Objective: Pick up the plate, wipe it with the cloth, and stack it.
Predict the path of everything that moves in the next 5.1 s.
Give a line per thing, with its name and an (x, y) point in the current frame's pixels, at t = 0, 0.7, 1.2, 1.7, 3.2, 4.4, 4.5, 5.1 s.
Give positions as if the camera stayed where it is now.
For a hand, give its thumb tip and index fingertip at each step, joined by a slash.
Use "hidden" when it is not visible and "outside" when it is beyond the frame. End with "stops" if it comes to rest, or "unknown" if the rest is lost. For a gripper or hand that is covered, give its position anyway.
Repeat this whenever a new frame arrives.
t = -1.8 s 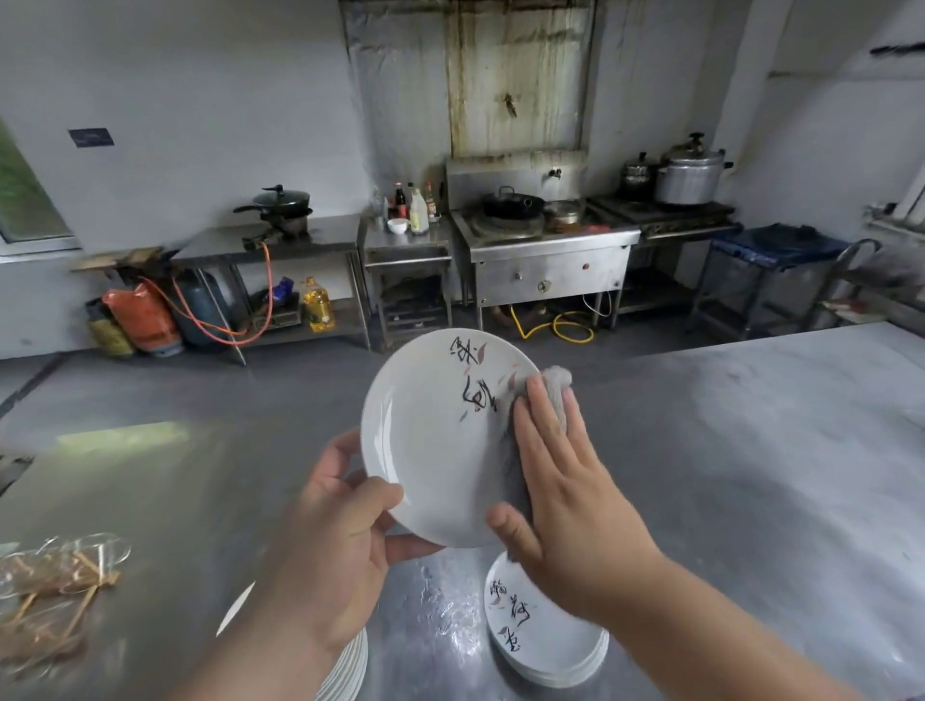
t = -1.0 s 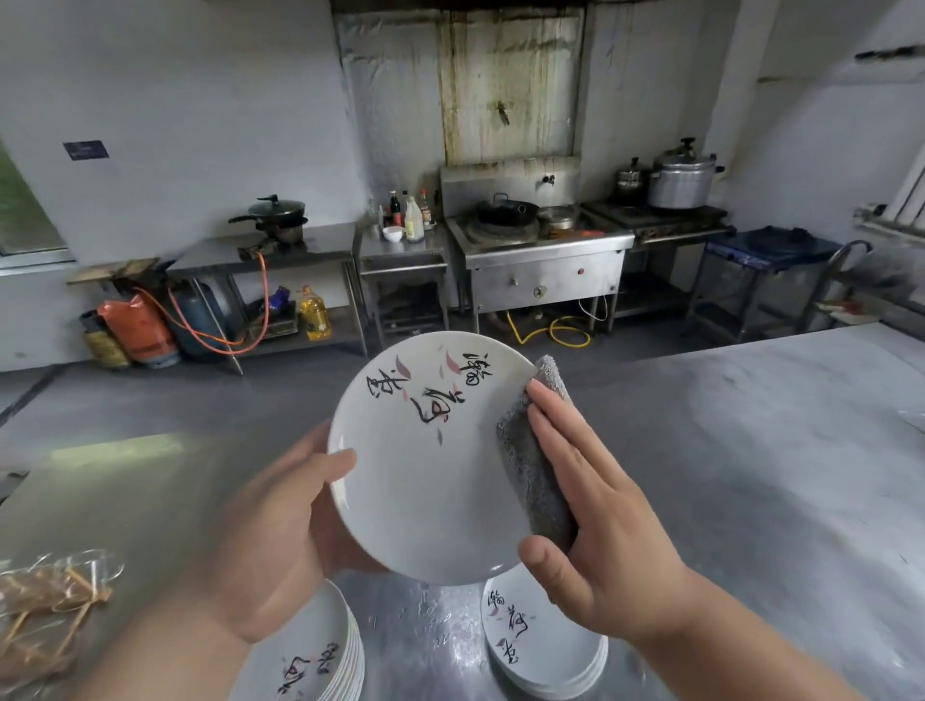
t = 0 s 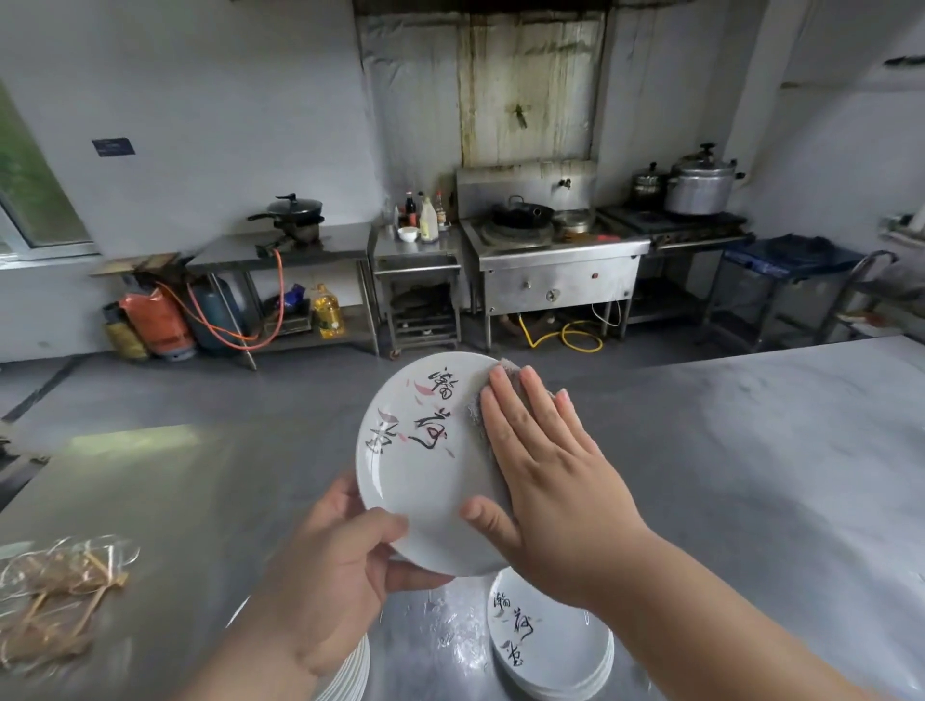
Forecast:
white plate with calligraphy: (448, 463) (468, 485) (480, 516) (507, 569) (434, 475) (495, 457) (497, 452) (467, 508)
gray cloth: (494, 426) (524, 447) (505, 430) (476, 452) (506, 500) (559, 463) (563, 454) (523, 495)
left hand: (406, 531)/(422, 465) (394, 479)/(429, 459) (405, 577)/(443, 501) (434, 621)/(471, 538) (375, 482)/(389, 466) (395, 435)/(447, 443) (424, 472)/(461, 458) (404, 478)/(444, 456)
right hand: (459, 500)/(490, 389) (543, 444)/(513, 379) (486, 398)/(513, 403) (473, 442)/(486, 442) (512, 432)/(517, 452) (633, 398)/(585, 437) (626, 389)/(587, 433) (529, 438)/(505, 393)

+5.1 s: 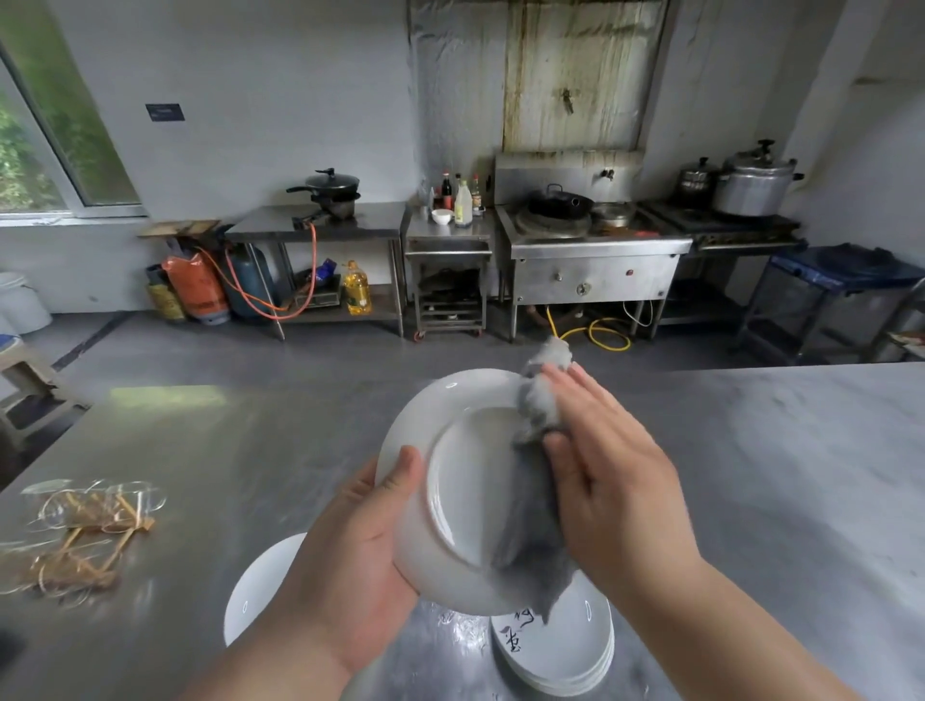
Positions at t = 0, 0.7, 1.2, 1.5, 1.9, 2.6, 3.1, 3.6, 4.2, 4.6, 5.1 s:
white plate with calligraphy: (480, 491) (457, 487) (486, 517) (482, 495) (478, 490) (497, 461) (484, 466) (475, 438) (500, 450) (510, 413) (563, 424)
gray cloth: (538, 484) (512, 460) (503, 543) (528, 522) (514, 494) (543, 508) (559, 487) (547, 479) (571, 478) (568, 476) (635, 468)
left hand: (419, 455)/(461, 438) (404, 436)/(447, 428) (451, 460)/(477, 443) (437, 455)/(472, 440) (437, 453)/(467, 435) (439, 433)/(483, 422) (422, 411)/(477, 408) (417, 415)/(459, 393) (440, 414)/(478, 393) (455, 404)/(478, 372) (490, 387)/(545, 379)
right hand: (550, 427)/(528, 380) (429, 559)/(469, 419) (441, 534)/(461, 407) (501, 450)/(514, 369) (485, 464)/(502, 363) (549, 458)/(585, 393) (533, 408)/(527, 350) (536, 414)/(555, 350) (552, 409)/(555, 353) (581, 380)/(575, 352) (620, 390)/(607, 346)

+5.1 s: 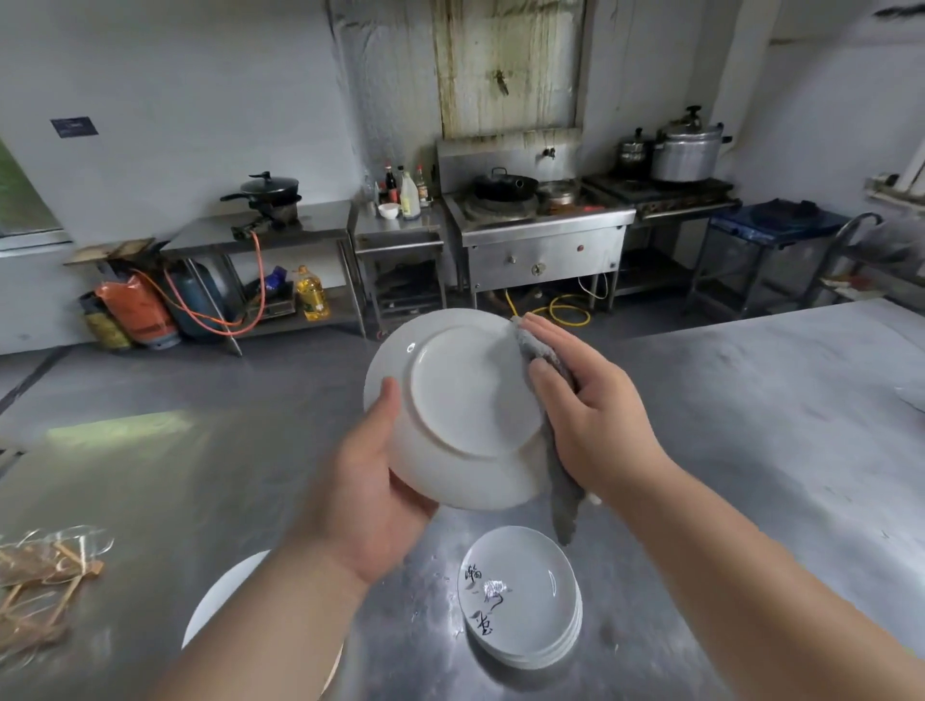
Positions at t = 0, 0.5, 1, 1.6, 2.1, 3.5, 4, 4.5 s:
white plate with calligraphy: (462, 409) (499, 438) (546, 492) (535, 563) (526, 589) stops
white plate with calligraphy: (256, 624) (256, 624) (256, 624) (256, 624) (256, 624) (273, 621) (270, 621) (264, 591)
gray cloth: (558, 441) (558, 476) (611, 549) (634, 603) (607, 594) (364, 610) (325, 640) (327, 633)
left hand: (400, 380)/(457, 365) (465, 431)/(507, 425) (509, 478)/(535, 473) (490, 556)/(479, 591) (468, 575)/(462, 565) (197, 614)/(185, 623) (205, 631)/(182, 648) (185, 606)/(177, 616)
right hand: (537, 366)/(520, 324) (556, 432)/(540, 415) (607, 471)/(616, 443) (601, 509)/(595, 575) (568, 562)/(575, 552) (339, 578)/(355, 573) (309, 609)/(322, 606) (321, 586)/(320, 583)

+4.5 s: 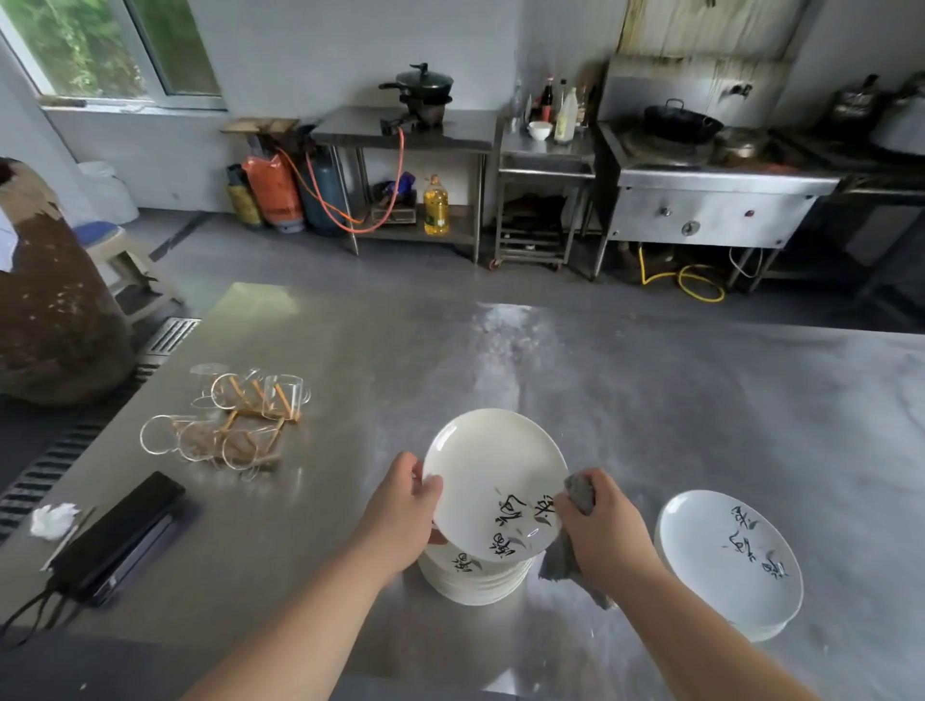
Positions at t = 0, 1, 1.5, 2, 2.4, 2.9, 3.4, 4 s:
white plate with calligraphy: (496, 484) (749, 431) (779, 402) (817, 483) (798, 474) (789, 497) (786, 441) (766, 477)
gray cloth: (574, 543) (839, 402) (835, 397) (819, 399) (827, 385) (853, 398) (888, 484) (843, 409)
left hand: (433, 476)/(428, 483) (698, 476)/(707, 410) (719, 443)/(743, 378) (745, 475)/(788, 440) (736, 479)/(776, 433) (742, 495)/(787, 449) (758, 490)/(777, 430) (685, 394)/(718, 403)
right hand: (564, 497)/(567, 495) (778, 494)/(736, 346) (786, 482)/(736, 338) (792, 475)/(728, 350) (822, 419)/(783, 340) (861, 396)/(846, 403) (870, 398)/(872, 396) (836, 399)/(821, 384)

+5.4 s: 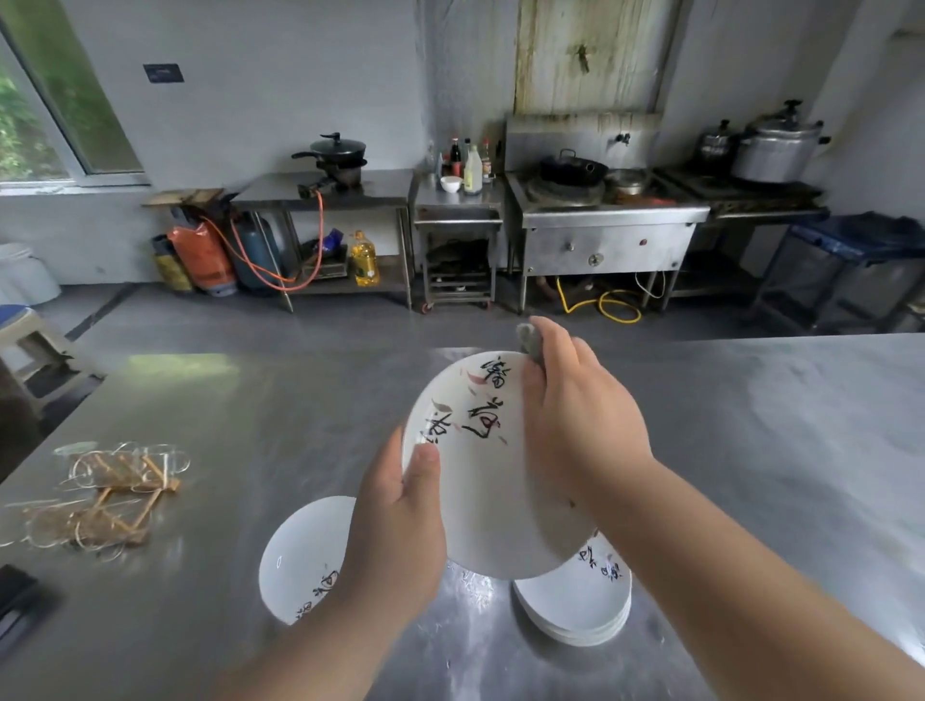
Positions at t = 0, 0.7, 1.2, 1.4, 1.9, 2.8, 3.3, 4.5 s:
white plate with calligraphy: (499, 465) (448, 427) (464, 428) (490, 462) (515, 444) (491, 450) (470, 432) (511, 476)
gray cloth: (532, 350) (524, 408) (499, 515) (531, 511) (566, 446) (525, 445) (493, 411) (531, 459)
left hand: (420, 434)/(450, 414) (382, 425)/(403, 400) (398, 443)/(415, 421) (431, 482)/(455, 460) (471, 472)/(477, 468) (422, 402)/(480, 402) (409, 385)/(460, 387) (470, 418)/(501, 424)
right hand: (532, 358)/(532, 321) (485, 488)/(508, 421) (544, 450)/(534, 448) (580, 405)/(569, 455) (602, 325)/(629, 404) (502, 425)/(560, 376) (437, 571)/(459, 423) (500, 449)/(503, 347)

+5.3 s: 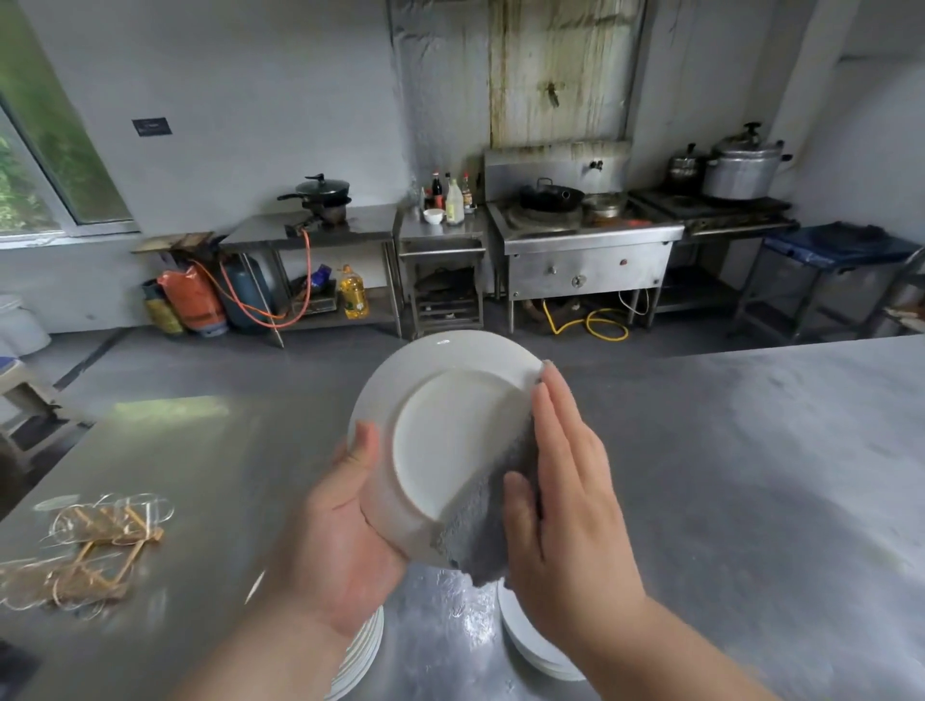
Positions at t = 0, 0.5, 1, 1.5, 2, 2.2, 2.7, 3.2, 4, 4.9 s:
white plate with calligraphy: (451, 448) (429, 450) (446, 434) (461, 457) (492, 429) (509, 443) (479, 458) (514, 437) (585, 581) (557, 590)
gray cloth: (499, 503) (482, 479) (490, 485) (526, 466) (556, 459) (553, 505) (547, 481) (587, 457) (696, 651) (637, 633)
left hand: (369, 423)/(432, 407) (399, 438)/(442, 417) (422, 439)/(462, 423) (406, 425)/(464, 417) (456, 428)/(492, 405) (490, 449)/(522, 428) (450, 443)/(500, 440) (498, 446)/(541, 450) (537, 570)/(523, 608) (510, 552)/(503, 556)
right hand: (516, 468)/(537, 380) (483, 445)/(505, 360) (506, 445)/(528, 375) (519, 429)/(524, 353) (559, 391)/(576, 338) (565, 451)/(599, 396) (535, 464)/(563, 393) (544, 495)/(591, 427) (647, 563)/(649, 601) (613, 575)/(613, 566)

